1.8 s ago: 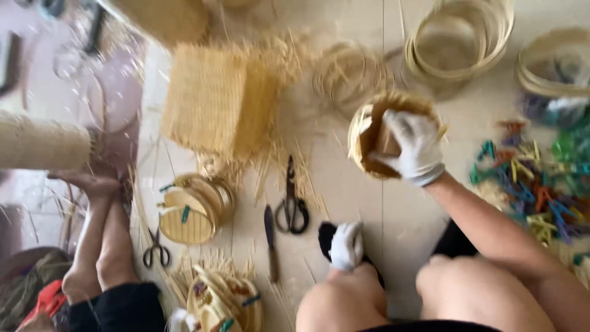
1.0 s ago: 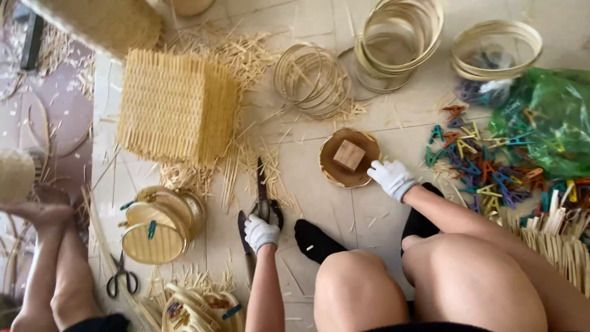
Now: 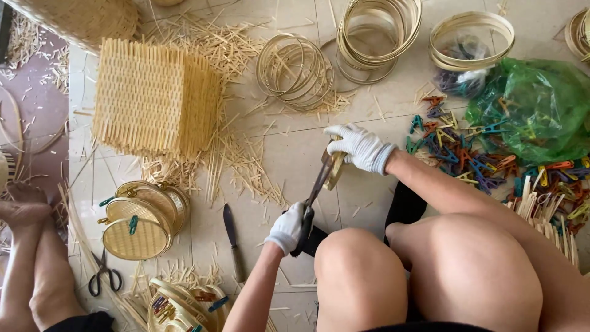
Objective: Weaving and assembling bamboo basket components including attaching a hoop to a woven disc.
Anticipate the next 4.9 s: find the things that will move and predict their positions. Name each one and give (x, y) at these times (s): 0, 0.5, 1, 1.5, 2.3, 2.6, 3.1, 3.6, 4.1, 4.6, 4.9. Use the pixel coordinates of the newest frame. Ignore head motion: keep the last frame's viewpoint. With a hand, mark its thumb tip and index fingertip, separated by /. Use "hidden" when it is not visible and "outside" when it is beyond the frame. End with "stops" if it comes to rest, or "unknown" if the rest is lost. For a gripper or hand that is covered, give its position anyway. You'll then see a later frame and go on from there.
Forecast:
round wooden mold with block handle: (333, 160) (331, 155) (334, 151) (334, 147) (331, 156) (336, 151) (331, 159) (336, 153) stops
round woven bamboo disc: (336, 164) (340, 152) (339, 160) (340, 153) (336, 163) (340, 159) (341, 162) (342, 157) (340, 163) (347, 162) (345, 158)
large black scissors: (312, 198) (323, 191) (325, 198) (326, 193) (333, 187) (334, 187) (338, 187) (335, 188) (338, 190) (335, 186) (330, 190)
left hand: (309, 215)/(302, 211) (318, 218)/(311, 211) (324, 219)/(317, 215) (324, 219)/(315, 216) (322, 220)/(315, 213) (320, 217)/(312, 211) (320, 215)/(315, 205) (321, 214)/(316, 208) (320, 225)/(314, 208) (316, 221)/(311, 208) (314, 212)/(311, 215)
right hand: (345, 162)/(331, 152) (353, 159)/(333, 119) (352, 165)/(343, 134) (350, 160)/(340, 129) (346, 168)/(342, 141) (345, 170)/(341, 133) (345, 169)/(339, 142) (345, 174)/(334, 127) (347, 173)/(339, 139) (354, 169)/(341, 139) (348, 171)/(343, 130)

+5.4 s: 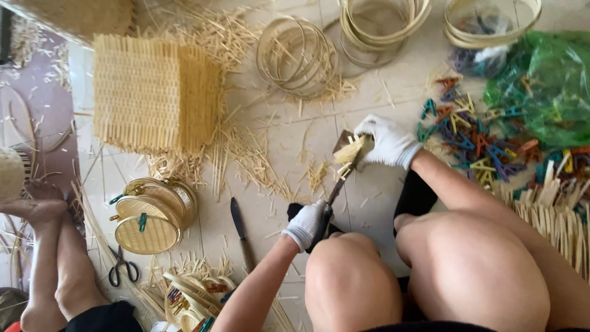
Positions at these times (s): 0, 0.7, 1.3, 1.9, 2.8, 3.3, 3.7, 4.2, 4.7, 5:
round wooden mold with block handle: (346, 146) (349, 153) (349, 147) (345, 147) (347, 150) (371, 123) (383, 124) (363, 133) (355, 161) (358, 161)
round woven bamboo disc: (351, 155) (356, 159) (358, 155) (356, 153) (353, 157) (375, 133) (385, 135) (365, 139) (355, 162) hidden
large black scissors: (330, 199) (329, 203) (336, 190) (329, 190) (314, 199) (332, 227) (267, 200) (258, 197) (263, 198) (263, 198)
left hand: (329, 219)/(325, 212) (325, 221)/(321, 217) (334, 200)/(328, 196) (323, 205)/(320, 198) (319, 214)/(312, 214) (327, 237)/(317, 232) (273, 208)/(265, 217) (281, 208)/(274, 202) (322, 161)/(313, 151) (328, 155)/(331, 154)
right hand: (360, 168)/(356, 135) (364, 164)/(363, 133) (365, 163)/(365, 136) (359, 166)/(358, 138) (355, 169)/(359, 139) (385, 139)/(394, 113) (408, 138)/(409, 112) (383, 137)/(398, 112) (381, 170)/(380, 146) (370, 142)/(370, 137)

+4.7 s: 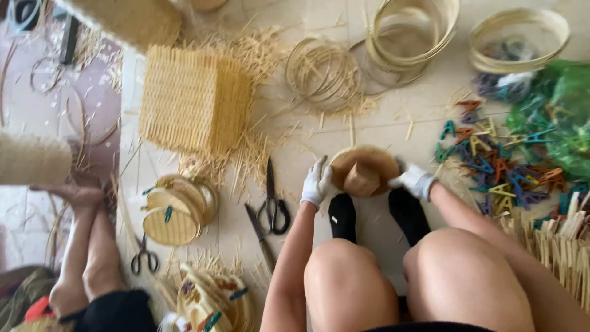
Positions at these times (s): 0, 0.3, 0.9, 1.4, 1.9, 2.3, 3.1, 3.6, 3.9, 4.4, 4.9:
round wooden mold with block handle: (363, 172) (366, 173) (363, 185) (363, 188) (361, 189) (363, 191) (364, 193) (363, 177) (363, 176) (290, 155) (287, 153)
left hand: (331, 170)/(323, 159) (337, 164)/(341, 164) (342, 159)/(344, 162) (341, 161)/(345, 163) (340, 162)/(345, 164) (347, 159)/(347, 160) (346, 160)/(351, 167) (380, 194)/(382, 163) (374, 186)/(375, 172) (307, 149)/(299, 138) (340, 161)/(337, 161)
right hand: (388, 182)/(390, 159) (379, 155)/(380, 150) (368, 153)/(369, 158) (368, 154)/(367, 160) (368, 158)/(367, 163) (366, 157)/(367, 161) (369, 157)/(366, 162) (374, 156)/(374, 155) (373, 153)/(371, 153) (374, 155)/(373, 154) (352, 152)/(351, 151)

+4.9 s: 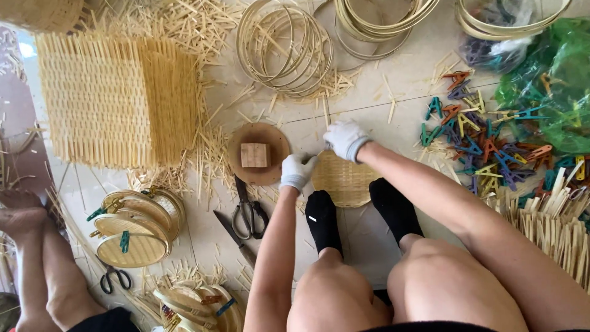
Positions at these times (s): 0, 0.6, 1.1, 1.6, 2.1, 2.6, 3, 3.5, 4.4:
round woven bamboo disc: (344, 176) (343, 174) (339, 171) (345, 181) (346, 181) (349, 182) (348, 190) (353, 186) (376, 170)
left hand: (319, 160)/(316, 157) (312, 173)/(309, 169) (310, 161)/(304, 153) (323, 161)/(321, 158) (318, 158)/(315, 157) (323, 160)/(320, 161) (323, 161)/(320, 161) (327, 157)/(325, 159) (315, 169)/(315, 171)
right hand: (331, 144)/(330, 142) (367, 151)/(366, 146) (372, 167)/(380, 159) (334, 146)/(335, 143) (367, 151)/(373, 148) (342, 147)/(339, 146) (366, 165)/(373, 160) (346, 148)/(345, 145) (567, 264)/(583, 273)

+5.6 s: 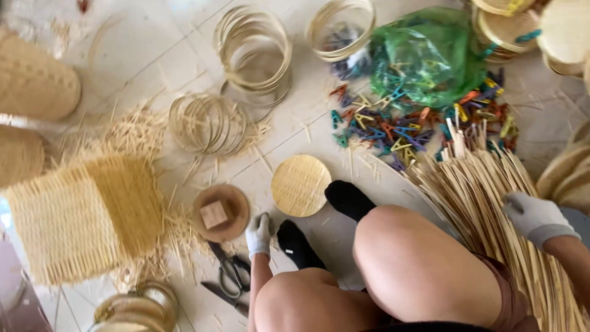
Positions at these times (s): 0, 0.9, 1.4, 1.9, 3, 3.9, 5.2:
round woven bamboo disc: (301, 185) (296, 194) (298, 196) stops
long thin bamboo strip: hidden (361, 107) (350, 103) (351, 101) (298, 165) hidden hidden
left hand: (266, 216)/(269, 215) (270, 196)/(268, 195) (272, 198)/(268, 197) (273, 190)/(270, 186) (277, 186)/(273, 186) (278, 184)/(276, 183) (277, 185)/(276, 181)
right hand: (501, 206)/(509, 202) (294, 164)/(293, 165) (290, 166)/(290, 168) (290, 166)/(288, 169) (292, 172)/(292, 166) (297, 160)/(300, 155) (293, 164)/(288, 153)

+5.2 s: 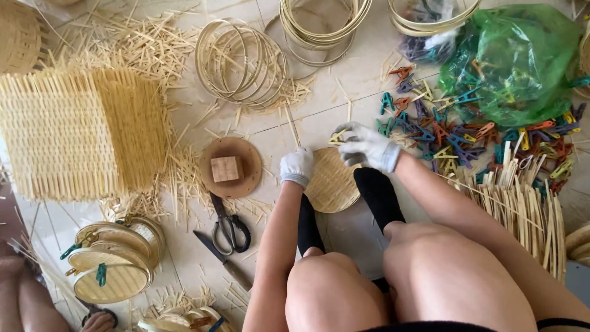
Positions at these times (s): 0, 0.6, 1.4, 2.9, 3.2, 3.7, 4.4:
round woven bamboo disc: (331, 180) (333, 183) (343, 160) (336, 176) (336, 176) (333, 171) (334, 179)
long thin bamboo strip: hidden hidden (344, 66) (319, 148) (322, 143) (322, 142) (330, 144)
yellow plastic clip: (338, 137) (323, 154) hidden (321, 207) (321, 209) (360, 197) (357, 204)
left hand: (307, 159)/(306, 154) (311, 158)/(309, 156) (297, 176)/(299, 175) (304, 159)/(301, 159) (313, 154)/(316, 145) (304, 175)/(296, 161) (321, 146)/(317, 138)
right hand: (343, 147)/(337, 132) (319, 157)/(323, 145) (315, 143)/(315, 143) (333, 145)/(331, 144) (333, 145)/(331, 142) (338, 144)/(338, 136) (341, 145)/(335, 141)

